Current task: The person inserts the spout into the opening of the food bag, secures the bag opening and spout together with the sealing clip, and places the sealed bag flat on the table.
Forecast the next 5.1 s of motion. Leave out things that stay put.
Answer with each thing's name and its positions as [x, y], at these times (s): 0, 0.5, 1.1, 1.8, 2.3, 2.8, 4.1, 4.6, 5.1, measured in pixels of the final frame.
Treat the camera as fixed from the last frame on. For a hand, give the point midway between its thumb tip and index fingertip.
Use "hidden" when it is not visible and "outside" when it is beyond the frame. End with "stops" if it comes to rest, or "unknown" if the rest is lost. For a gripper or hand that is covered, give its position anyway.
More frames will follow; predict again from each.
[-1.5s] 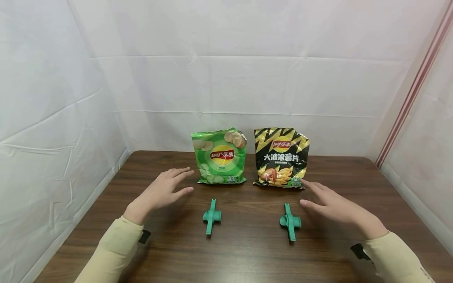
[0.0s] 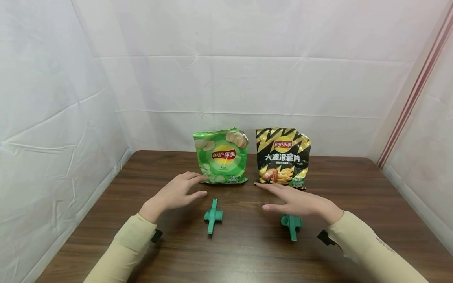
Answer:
teal sealing clip: [212, 216] [212, 216] [212, 216] [212, 216] [212, 216] [212, 216] [219, 207] [223, 199] [224, 194]
teal capped spout: [217, 215] [217, 215] [217, 215] [217, 215] [217, 216] [217, 215] [222, 203] [224, 192] [225, 188]
right hand: [255, 192] [242, 191] [226, 200] [218, 206] [218, 209] [217, 212] [220, 199] [221, 187] [222, 183]

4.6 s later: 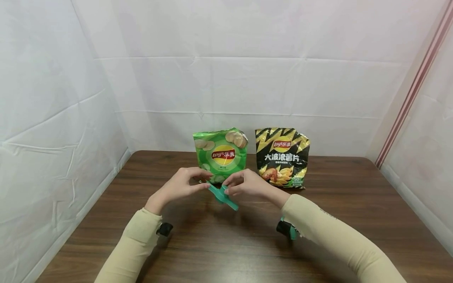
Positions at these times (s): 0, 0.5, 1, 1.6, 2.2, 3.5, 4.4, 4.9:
teal sealing clip: [223, 198] [224, 194] [223, 193] [222, 191] [217, 186] [219, 192] stops
teal capped spout: [224, 192] [224, 188] [223, 186] [221, 185] [220, 181] [220, 185] stops
left hand: [208, 180] [208, 183] [207, 184] [204, 183] [203, 181] [198, 183] stops

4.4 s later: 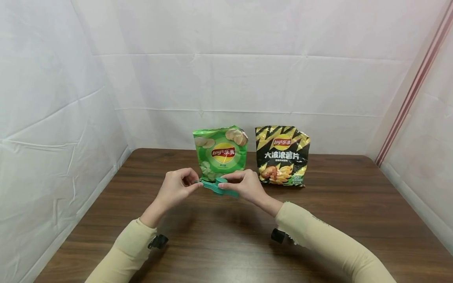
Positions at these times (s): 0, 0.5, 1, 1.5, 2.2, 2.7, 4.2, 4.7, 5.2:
teal sealing clip: [219, 190] [218, 191] [219, 190] [219, 192] [221, 201] [219, 204] [222, 207] stops
teal capped spout: [220, 182] [219, 183] [221, 182] [219, 184] [215, 188] [219, 190] [231, 184] stops
left hand: [197, 182] [197, 184] [198, 187] [198, 189] [200, 195] [195, 199] [200, 208] stops
right hand: [216, 180] [215, 180] [216, 179] [215, 180] [212, 182] [216, 182] [229, 178] stops

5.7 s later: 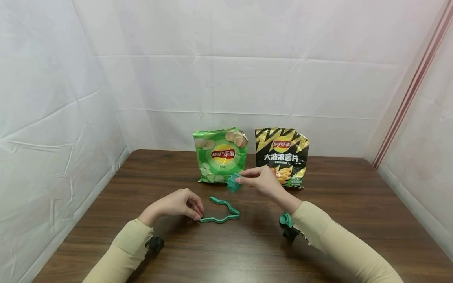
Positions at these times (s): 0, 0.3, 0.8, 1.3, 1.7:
teal capped spout: [234, 183] [236, 179] [243, 167] [247, 159] [248, 156]
left hand: [199, 213] [197, 202] [196, 173] [191, 152] [192, 139]
right hand: [232, 176] [234, 173] [242, 161] [247, 154] [248, 152]

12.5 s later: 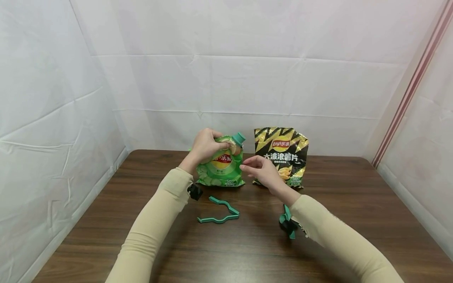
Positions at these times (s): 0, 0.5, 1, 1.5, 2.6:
right hand: [237, 164] [233, 176] [228, 189] [224, 202] [225, 212]

